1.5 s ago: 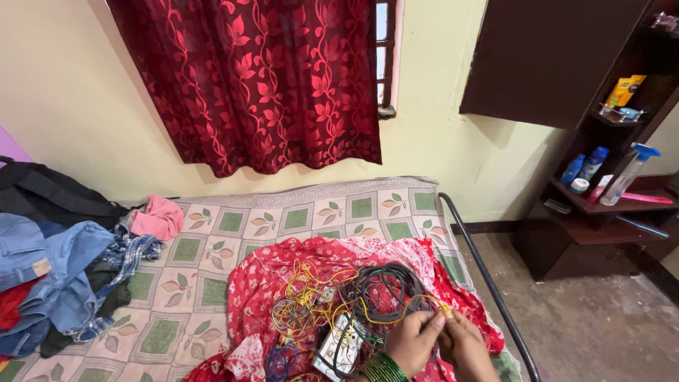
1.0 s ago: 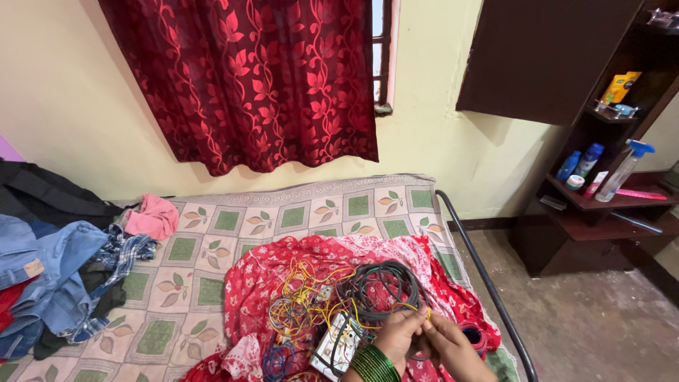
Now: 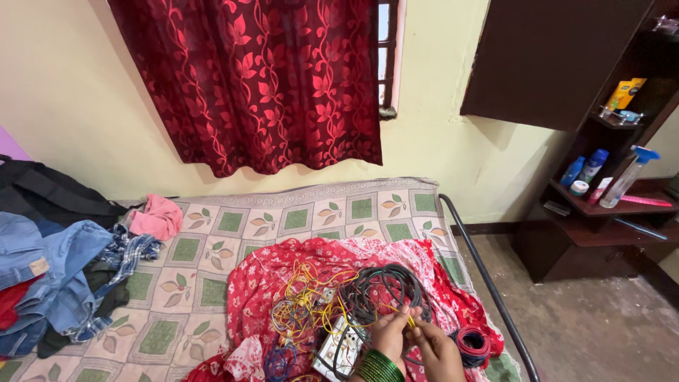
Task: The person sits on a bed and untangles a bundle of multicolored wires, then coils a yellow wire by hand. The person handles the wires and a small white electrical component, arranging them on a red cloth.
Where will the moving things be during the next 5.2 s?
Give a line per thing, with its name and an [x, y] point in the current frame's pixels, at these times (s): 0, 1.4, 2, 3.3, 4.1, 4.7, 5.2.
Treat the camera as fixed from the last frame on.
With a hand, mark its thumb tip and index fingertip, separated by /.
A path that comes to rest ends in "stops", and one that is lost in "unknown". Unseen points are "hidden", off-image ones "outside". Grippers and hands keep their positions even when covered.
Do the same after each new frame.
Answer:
yellow wire: [410, 320] [409, 320] [393, 320] [356, 301] [412, 317] [407, 320] [396, 314]
left hand: [404, 307]/[414, 312] [406, 307]/[417, 315] [384, 298]/[393, 305] [395, 326]/[392, 337] [409, 322]/[411, 333] [400, 318]/[409, 330] [376, 293]/[395, 293]
right hand: [415, 333]/[412, 322] [416, 334]/[408, 325] [405, 342]/[399, 335] [395, 317]/[386, 310] [420, 319]/[404, 315] [412, 319]/[397, 312] [399, 306]/[388, 296]

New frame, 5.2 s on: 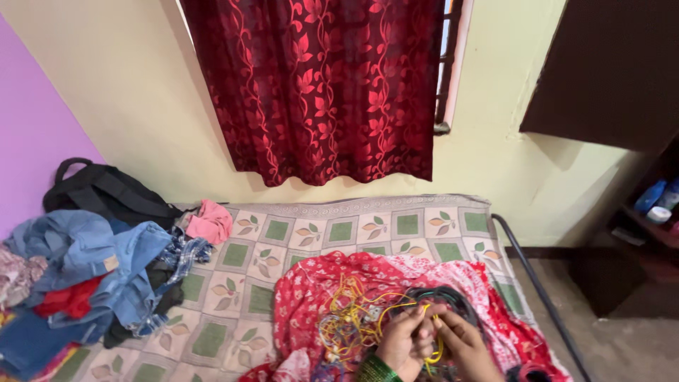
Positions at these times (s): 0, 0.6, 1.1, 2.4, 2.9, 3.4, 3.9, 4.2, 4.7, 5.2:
yellow wire: [436, 334] [400, 328] [396, 315] [361, 302] [379, 306] [389, 293] [397, 303] [401, 312] [400, 328] [401, 329]
left hand: [417, 308]/[438, 311] [386, 295]/[402, 294] [385, 288]/[386, 291] [347, 275]/[357, 280] [371, 279]/[378, 290] [396, 297]/[399, 307] [403, 312]/[401, 324] [405, 318]/[409, 332] [402, 318]/[409, 336] [388, 307]/[388, 324]
right hand: [439, 326]/[428, 313] [407, 313]/[406, 302] [413, 313]/[406, 303] [390, 341]/[393, 333] [390, 343]/[391, 333] [401, 340]/[397, 324] [404, 329]/[403, 317] [407, 327]/[406, 318] [412, 326]/[408, 315] [411, 315]/[398, 310]

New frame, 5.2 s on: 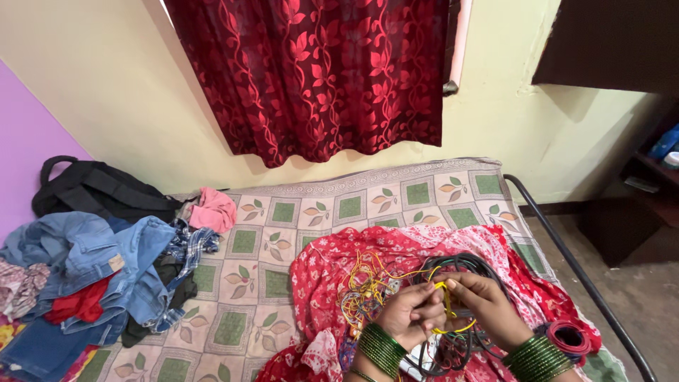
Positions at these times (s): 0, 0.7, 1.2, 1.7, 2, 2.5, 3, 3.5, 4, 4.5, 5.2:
yellow wire: [447, 302] [438, 307] [440, 307] [438, 300] [426, 281] [421, 281] [431, 290] [432, 289] [430, 289] [409, 279] [377, 278]
left hand: [430, 283]/[434, 300] [416, 274]/[418, 292] [420, 275]/[416, 294] [410, 270]/[411, 288] [402, 271]/[410, 284] [398, 274]/[405, 286] [405, 271]/[410, 287] [406, 268]/[410, 284] [403, 268]/[408, 283] [378, 261]/[383, 275] [344, 265]/[349, 275]
right hand: [453, 286]/[437, 283] [439, 282]/[429, 280] [437, 286]/[432, 282] [436, 280]/[424, 274] [429, 286]/[421, 269] [428, 291]/[421, 279] [444, 288]/[437, 268] [452, 286]/[438, 269] [453, 291]/[439, 277] [453, 283]/[444, 270] [466, 289]/[455, 279]

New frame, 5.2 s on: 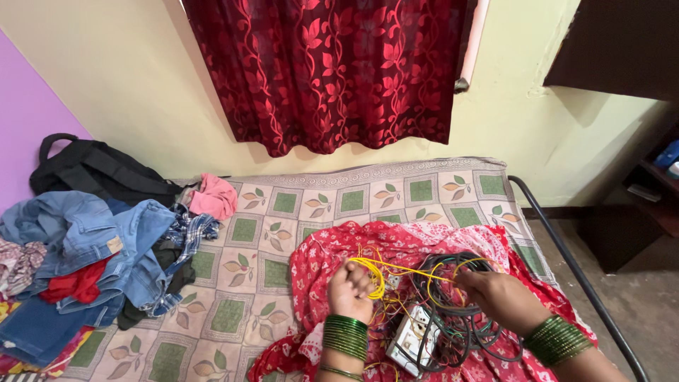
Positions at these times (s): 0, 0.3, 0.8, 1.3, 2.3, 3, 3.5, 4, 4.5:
yellow wire: [378, 274] [366, 278] [357, 274] [370, 270] [349, 275] [352, 279] [352, 280] [369, 292] [424, 317]
left hand: [344, 259]/[350, 270] [332, 267]/[333, 275] [323, 266]/[324, 273] [333, 259]/[339, 269] [312, 269]/[315, 277] [311, 267]/[319, 275] [310, 270]/[318, 280] [338, 272]/[349, 284] [408, 288]/[411, 308]
right hand: [467, 290]/[456, 279] [489, 300]/[479, 287] [539, 291]/[517, 273] [567, 271]/[560, 252] [604, 277]/[607, 273] [665, 222]/[654, 232] [632, 204]/[634, 207] [497, 298]/[498, 284] [424, 290]/[412, 280]

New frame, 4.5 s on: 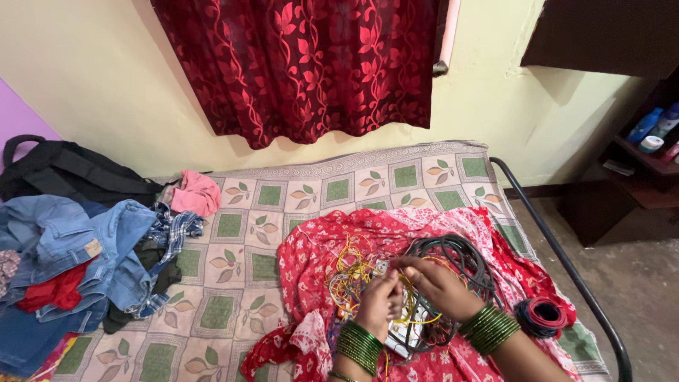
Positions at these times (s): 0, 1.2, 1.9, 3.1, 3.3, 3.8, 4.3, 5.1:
yellow wire: [410, 298] [405, 288] [411, 287] [403, 278] [400, 277] [394, 281] [392, 282] [388, 281]
left hand: [393, 272]/[396, 291] [381, 263]/[389, 282] [386, 262]/[393, 282] [377, 259]/[398, 250] [373, 256]/[394, 245] [378, 258]/[388, 243] [375, 256]/[385, 241] [372, 254]/[377, 239]
right hand: [408, 273]/[396, 264] [416, 277]/[412, 267] [419, 275]/[414, 269] [413, 285]/[406, 270] [411, 287]/[404, 276] [414, 294]/[406, 283] [417, 299]/[411, 291] [414, 310]/[407, 302]

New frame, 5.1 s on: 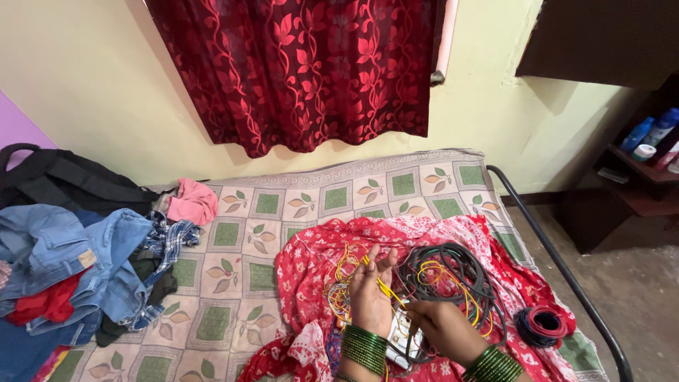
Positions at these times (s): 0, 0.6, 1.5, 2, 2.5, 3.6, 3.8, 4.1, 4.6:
yellow wire: [387, 290] [380, 270] [407, 278] [421, 284] [423, 283] [433, 312] [435, 315] [437, 311] [447, 310]
left hand: [371, 263]/[376, 247] [384, 264]/[387, 249] [418, 283]/[423, 270] [427, 294]/[438, 295] [426, 305]/[435, 309] [435, 306]/[447, 313] [437, 305]/[447, 318] [436, 301]/[446, 322] [429, 289]/[436, 309]
right hand: [414, 319]/[407, 311] [411, 331]/[401, 323] [420, 317]/[418, 309] [422, 317]/[420, 306] [432, 314]/[428, 305] [444, 304]/[433, 296] [445, 305]/[434, 294] [446, 300]/[437, 297] [448, 288]/[440, 303]

